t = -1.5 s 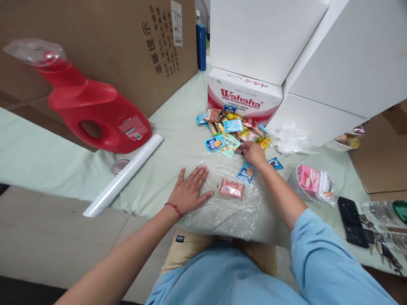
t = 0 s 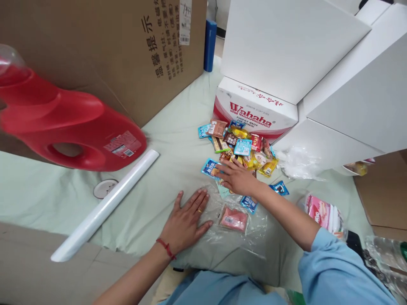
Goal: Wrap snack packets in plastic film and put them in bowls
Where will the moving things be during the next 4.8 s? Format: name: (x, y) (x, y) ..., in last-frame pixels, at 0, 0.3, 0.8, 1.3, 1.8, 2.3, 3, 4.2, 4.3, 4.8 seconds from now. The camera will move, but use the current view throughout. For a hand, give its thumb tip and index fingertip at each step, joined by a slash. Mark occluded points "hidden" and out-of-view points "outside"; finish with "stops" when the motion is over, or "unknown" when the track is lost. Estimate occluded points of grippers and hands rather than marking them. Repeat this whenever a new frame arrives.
second pink snack packet: hidden hidden hidden hidden hidden hidden (278, 142) (257, 201) (260, 206) (238, 226)
light blue snack packet: hidden hidden hidden (261, 152) (260, 149) (277, 152) (272, 153) stops
left hand: (211, 221)/(212, 196) (211, 221)/(212, 196) (211, 221)/(213, 196) (210, 221)/(212, 196) (211, 221)/(212, 196) (211, 221)/(212, 196) (218, 236)/(214, 199) (209, 245)/(205, 214) (208, 246)/(204, 214) (205, 239)/(205, 214)
right hand: (223, 181)/(214, 173) (253, 150)/(254, 140) (250, 166)/(244, 154) (263, 167)/(268, 151) (258, 156)/(264, 147) (281, 156)/(282, 149) (276, 145)/(278, 143) (257, 194)/(253, 192) (260, 197)/(255, 191) (231, 234)/(229, 211)

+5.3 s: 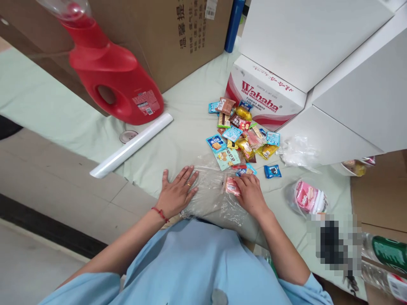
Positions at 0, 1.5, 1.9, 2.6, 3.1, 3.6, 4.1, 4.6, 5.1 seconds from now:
pink snack packet: (231, 187) (224, 192) (224, 192) (224, 192) (219, 189) (226, 191) (227, 191) (222, 186) (224, 187)
second pink snack packet: (232, 185) (225, 191) (225, 191) (225, 191) (220, 188) (228, 190) (228, 190) (223, 185) (225, 187)
clear plastic film sheet: (218, 197) (214, 197) (218, 200) (221, 187) (212, 183) (220, 183) (221, 188) (218, 184) (218, 185)
left hand: (196, 187)/(201, 172) (181, 209)/(195, 194) (181, 211)/(189, 211) (199, 178)/(198, 180) (192, 171)/(191, 174) (218, 196)/(225, 191) (217, 196)/(223, 192) (200, 185)/(205, 190) (196, 178)/(198, 177)
right hand: (237, 193)/(232, 178) (236, 229)/(235, 211) (245, 231)/(238, 229) (251, 196)/(249, 202) (224, 194)/(219, 187) (236, 179)/(230, 173) (227, 178)/(223, 177) (221, 200)/(208, 189) (218, 201)/(208, 193)

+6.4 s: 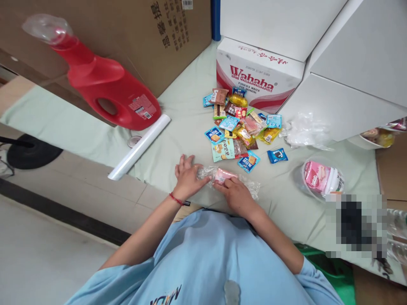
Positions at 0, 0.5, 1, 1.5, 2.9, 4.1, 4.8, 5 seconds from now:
pink snack packet: (223, 176) (229, 176) (228, 179) (214, 174) (225, 183) (224, 180) (232, 190) (244, 189)
second pink snack packet: (223, 175) (229, 175) (228, 178) (214, 173) (225, 183) (224, 180) (232, 190) (244, 189)
clear plastic film sheet: (223, 177) (235, 179) (234, 181) (212, 174) (225, 183) (223, 180) (231, 190) (244, 189)
left hand: (209, 176)/(202, 169) (229, 184)/(235, 181) (224, 194)/(233, 180) (219, 199)/(230, 191) (220, 183)/(220, 179) (214, 184)/(220, 181) (235, 186)/(238, 177) (244, 188)/(244, 185)
right hand: (224, 191)/(213, 184) (228, 202)/(219, 196) (251, 190)/(251, 189) (220, 170)/(220, 171) (230, 187)/(225, 173) (218, 192)/(221, 181) (245, 180)/(240, 177) (246, 191)/(246, 180)

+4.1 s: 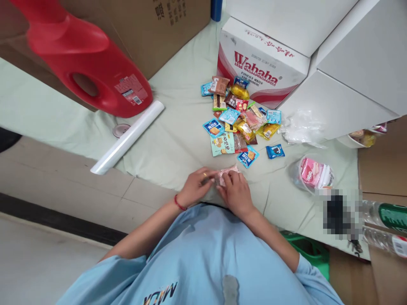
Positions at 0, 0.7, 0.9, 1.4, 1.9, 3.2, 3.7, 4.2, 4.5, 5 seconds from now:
pink snack packet: (225, 175) (236, 185) (245, 185) (327, 170) (314, 170) (358, 149) (361, 150) (348, 164) stops
second pink snack packet: (225, 175) (236, 185) (245, 185) (327, 170) (314, 170) (358, 149) (361, 150) (348, 164) stops
clear plastic film sheet: (225, 175) (236, 185) (245, 185) (327, 170) (314, 170) (358, 149) (361, 150) (348, 164) stops
clear plastic bowl with pink packets: (314, 175) (314, 175) (314, 175) (314, 175) (314, 175) (353, 150) (355, 150) (341, 164) stops
second clear plastic film sheet: hidden hidden hidden hidden hidden hidden hidden hidden (322, 144) (311, 154)
left hand: (214, 179)/(220, 176) (239, 181)/(239, 172) (247, 184)/(245, 180) (216, 175)/(215, 171) (216, 180)/(222, 176) (218, 178)/(222, 175) (216, 178)/(222, 174) (217, 179)/(223, 175) (218, 179)/(222, 177) (216, 178)/(218, 177)
right hand: (218, 187)/(220, 176) (249, 176)/(242, 172) (249, 187)/(247, 175) (338, 167)/(335, 159) (317, 167)/(319, 157) (348, 159)/(345, 158) (352, 164)/(348, 160) (355, 182)/(347, 175) (339, 158)/(331, 154) (315, 159)/(316, 158)

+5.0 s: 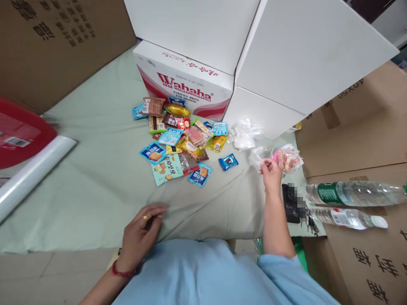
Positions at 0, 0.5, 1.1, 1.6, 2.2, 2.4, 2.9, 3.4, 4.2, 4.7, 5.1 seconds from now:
second clear plastic film sheet: (258, 158) (213, 200) (206, 198) (207, 206) (197, 205) (198, 201) (202, 208) (202, 205) (191, 207) (185, 202) (201, 198)
small crumpled piece of plastic film: hidden hidden hidden hidden (244, 165) (239, 155) stops
left hand: (161, 214)/(166, 212) (210, 197)/(213, 193) (207, 205)/(201, 189) (211, 214)/(205, 191) (191, 211)/(191, 195) (192, 210)/(189, 190) (189, 198)/(197, 193) (200, 200)/(197, 203) (173, 190)/(171, 195) (158, 192)/(159, 196) (159, 189)/(160, 191)
right hand: (262, 162)/(263, 161) (223, 208)/(225, 205) (222, 208)/(222, 200) (213, 205)/(212, 204) (246, 172)/(247, 169) (231, 178)/(231, 177) (214, 195)/(212, 193) (220, 193)/(218, 191) (214, 190)/(216, 189) (209, 187)/(212, 189) (240, 188)/(242, 187)

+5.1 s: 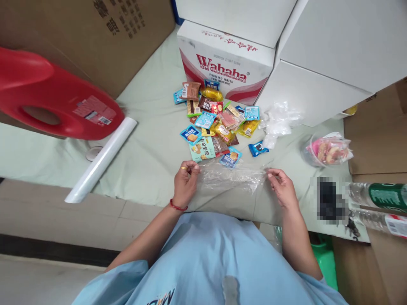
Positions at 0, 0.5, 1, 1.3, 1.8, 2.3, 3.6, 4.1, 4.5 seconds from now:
second clear plastic film sheet: (232, 179) (238, 185) (230, 201) (233, 194) (235, 199) (239, 203) (235, 190) (248, 193) (248, 193)
left hand: (198, 165)/(197, 167) (241, 218)/(244, 211) (229, 179)/(224, 176) (206, 168)/(202, 175) (201, 181)/(199, 185) (227, 187)/(224, 177) (203, 165)/(202, 177) (206, 169)/(205, 171) (217, 182)/(221, 172)
right hand: (270, 174)/(271, 175) (231, 180)/(232, 175) (231, 185)/(229, 178) (257, 180)/(254, 179) (256, 183)/(254, 173) (241, 179)/(239, 179) (261, 217)/(251, 215) (219, 191)/(214, 180) (211, 193)/(208, 178)

